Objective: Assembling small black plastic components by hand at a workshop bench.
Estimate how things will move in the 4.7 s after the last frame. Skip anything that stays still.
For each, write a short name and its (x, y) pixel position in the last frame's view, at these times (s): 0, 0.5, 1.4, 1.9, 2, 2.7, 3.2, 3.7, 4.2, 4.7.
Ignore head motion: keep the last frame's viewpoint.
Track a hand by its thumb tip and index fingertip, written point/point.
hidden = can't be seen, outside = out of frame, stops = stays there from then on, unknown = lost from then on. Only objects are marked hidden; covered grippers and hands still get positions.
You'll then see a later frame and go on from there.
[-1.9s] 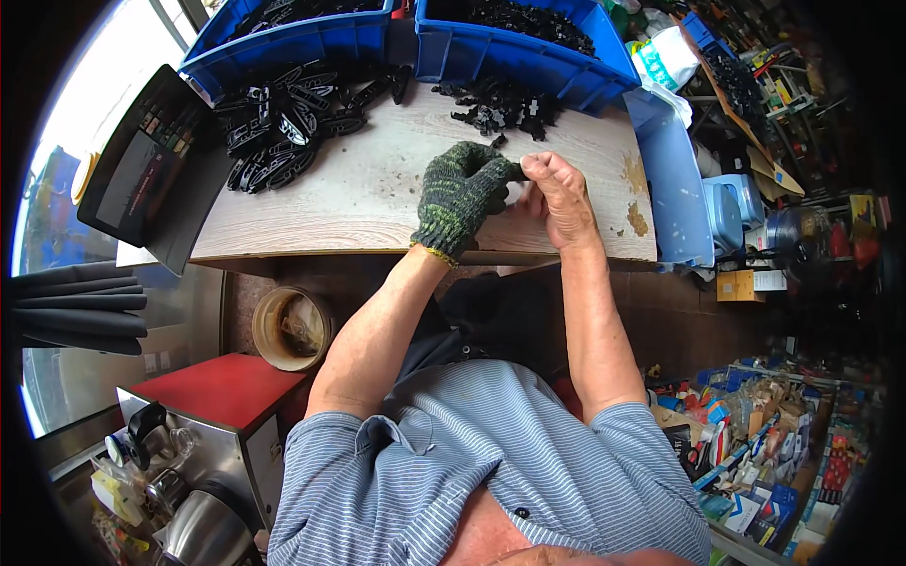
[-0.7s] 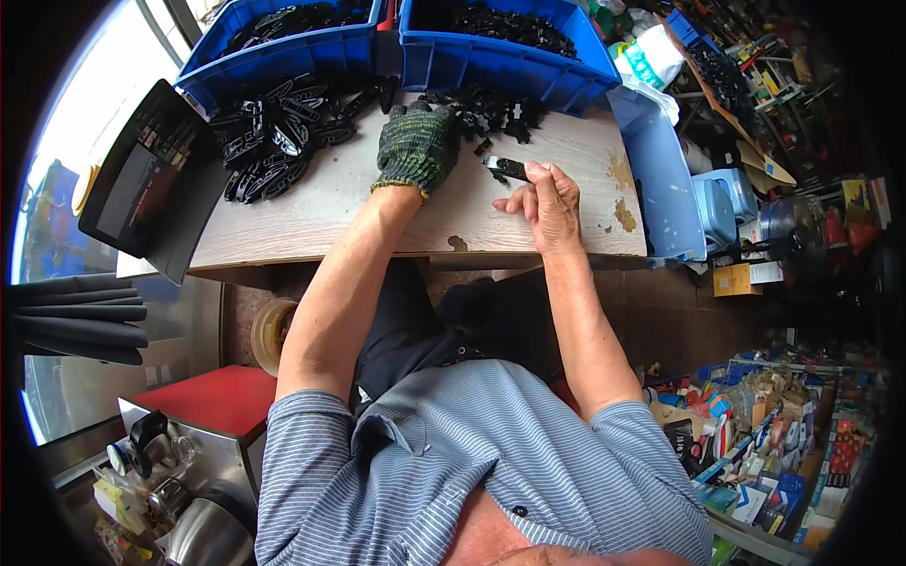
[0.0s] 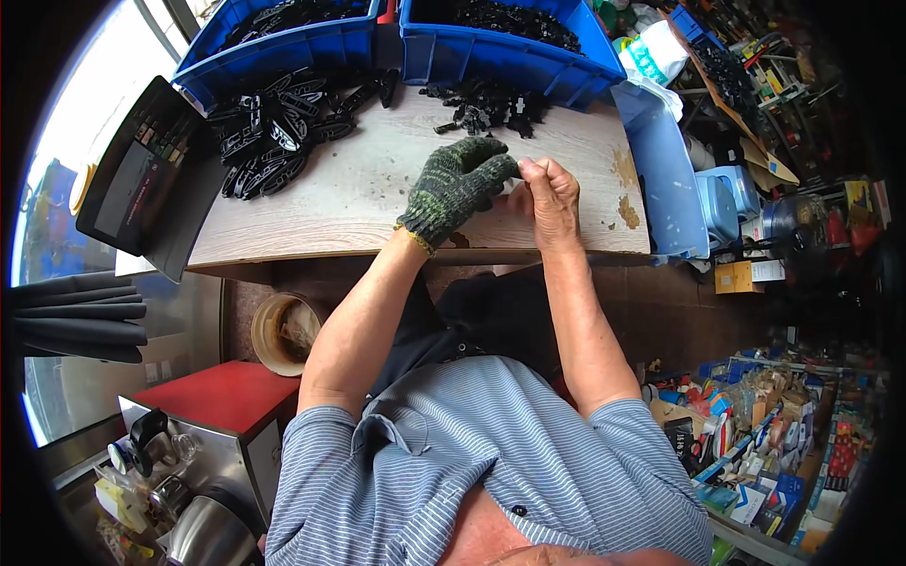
long black plastic housing: (388, 88) (388, 88) (388, 88) (395, 103) (396, 105) (407, 129) (431, 153) (488, 170) (502, 176) (499, 175)
small black plastic clip: (447, 127) (438, 128) (497, 158) (507, 163) (507, 162) (510, 164) (519, 162) (514, 157) (512, 173) hidden
left hand: (507, 160)/(503, 154) (450, 128)/(437, 111) (485, 166)/(490, 149) (425, 97)/(410, 70) (405, 98)/(395, 71) (415, 131)/(390, 139) (434, 154)/(432, 145) (478, 184)/(477, 163) (506, 188)/(502, 172) (495, 168)/(491, 170)
right hand: (522, 161)/(533, 189) (543, 155)/(542, 183) (513, 158)/(509, 160) (520, 160)/(519, 165) (519, 160)/(518, 165) (523, 161)/(523, 162) (533, 159)/(533, 160) (527, 160)/(525, 157) (518, 172)/(519, 168) (511, 163)/(508, 169)

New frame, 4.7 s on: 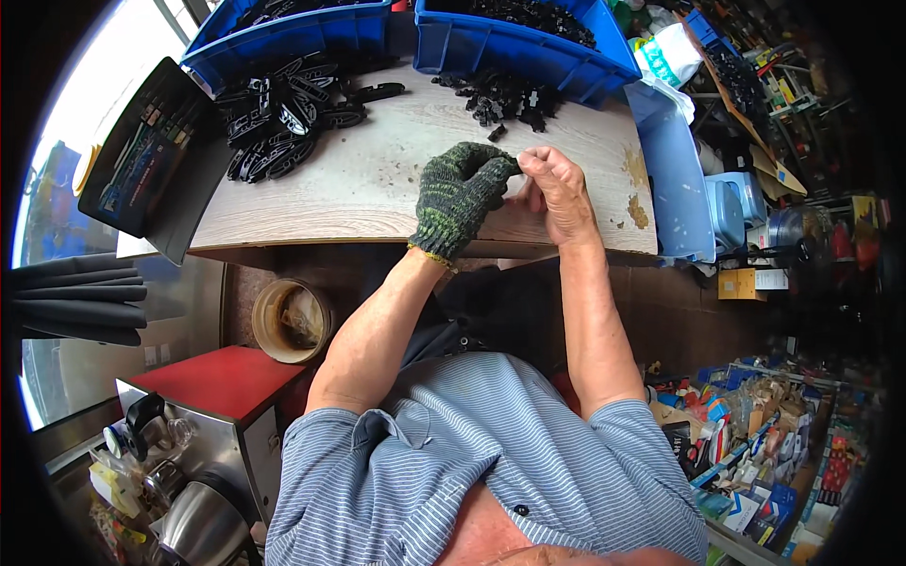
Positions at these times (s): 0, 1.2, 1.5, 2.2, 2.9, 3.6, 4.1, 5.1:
long black plastic housing: (378, 92) (378, 92) (378, 92) (378, 92) (408, 96) (443, 142) (503, 167) (501, 168)
left hand: (508, 160)/(504, 162) (493, 165)/(490, 147) (505, 171)/(500, 150) (505, 147)/(505, 155) (408, 99)/(413, 91) (433, 149)/(439, 135) (498, 180)/(503, 158) (500, 162)/(496, 165)

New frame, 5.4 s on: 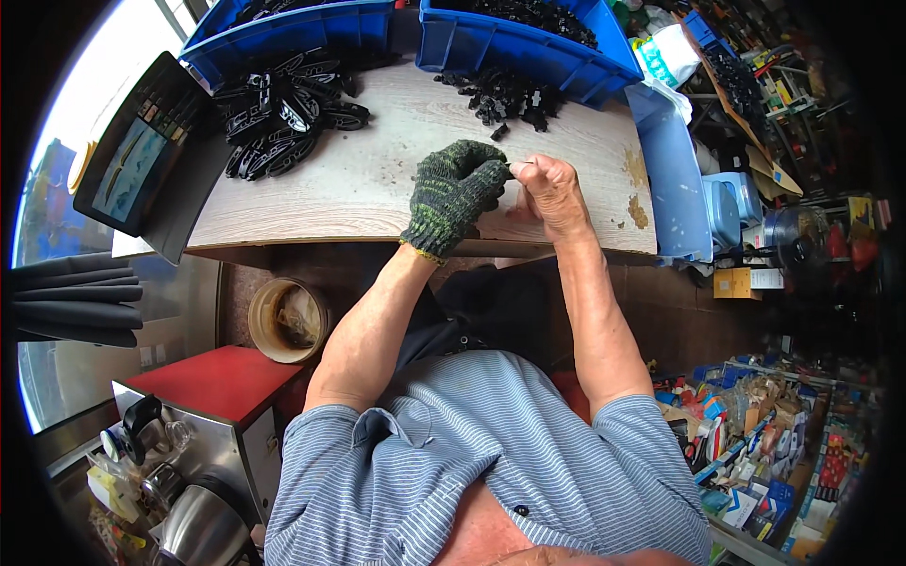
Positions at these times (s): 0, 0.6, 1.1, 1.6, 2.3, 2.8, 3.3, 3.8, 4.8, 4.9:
long black plastic housing: (507, 168) (591, 159) hidden hidden hidden hidden hidden hidden hidden hidden
long black plastic housing: hidden hidden hidden hidden hidden hidden hidden (315, 155) (416, 134) (424, 137)
small black plastic clip: (500, 132) (500, 134) (500, 135) (498, 135) (498, 151) (495, 142) (498, 151) stops
left hand: (501, 164)/(498, 161) (496, 136)/(498, 124) (484, 144)/(492, 136) (470, 156)/(470, 137) (490, 143)/(486, 130) (485, 132)/(489, 148) (357, 146)/(344, 122) (312, 169)/(306, 144) (428, 167)/(432, 143) (429, 167)/(439, 139)
right hand: (512, 160)/(527, 186) (613, 159)/(604, 186) (569, 151)/(567, 156) (509, 135)/(513, 143) (506, 144)/(506, 154) (497, 151)/(498, 150) (510, 151)/(511, 150) stops

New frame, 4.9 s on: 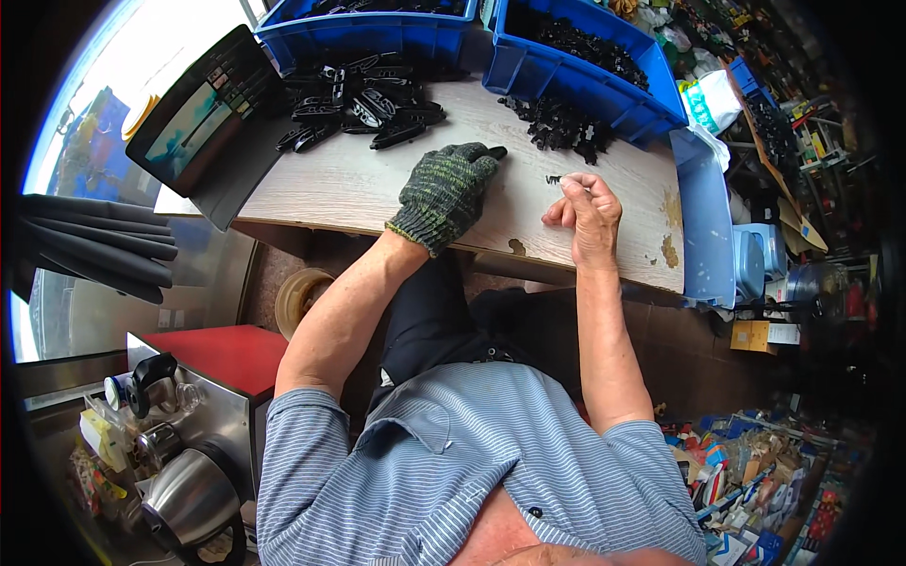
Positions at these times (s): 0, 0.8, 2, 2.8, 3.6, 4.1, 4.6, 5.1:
long black plastic housing: (487, 154) (520, 182) (551, 193) (546, 185) (559, 187) (570, 183) (655, 193) hidden
small black plastic clip: hidden hidden hidden hidden hidden hidden (520, 112) (544, 168)
left hand: (488, 183)/(500, 158) (508, 193)/(506, 179) (550, 181)/(546, 187) (538, 175)/(533, 177) (531, 148)/(530, 129) (506, 104)/(505, 102) (501, 123)/(505, 119) (536, 162)/(533, 154)
right hand: (566, 179)/(565, 180) (572, 184)/(568, 180) (563, 189)/(562, 186) (561, 178)/(559, 188) (578, 187)/(583, 212) (591, 186)/(595, 212) (671, 195)/(658, 214) (590, 178)/(586, 179)

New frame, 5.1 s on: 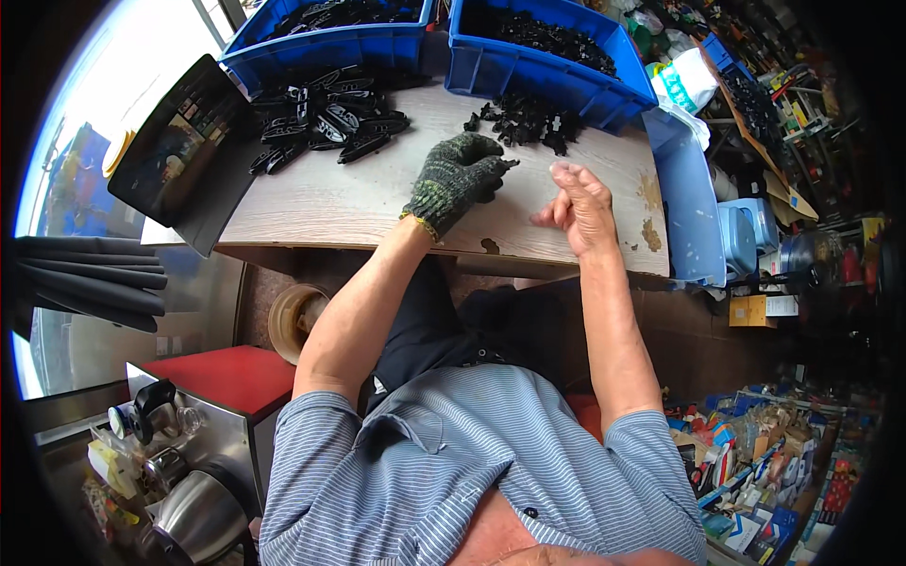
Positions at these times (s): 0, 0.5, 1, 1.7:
long black plastic housing: (365, 146) (365, 146) (370, 146) (405, 175)
small black plastic clip: (510, 164) (514, 184) stops
left hand: (500, 160)/(498, 152) (456, 166)/(446, 148) (363, 147)/(354, 144) (398, 183)/(383, 180)
right hand: (557, 169)/(554, 171) (525, 179)/(525, 182) (533, 179)/(533, 181) (535, 178)/(535, 181)

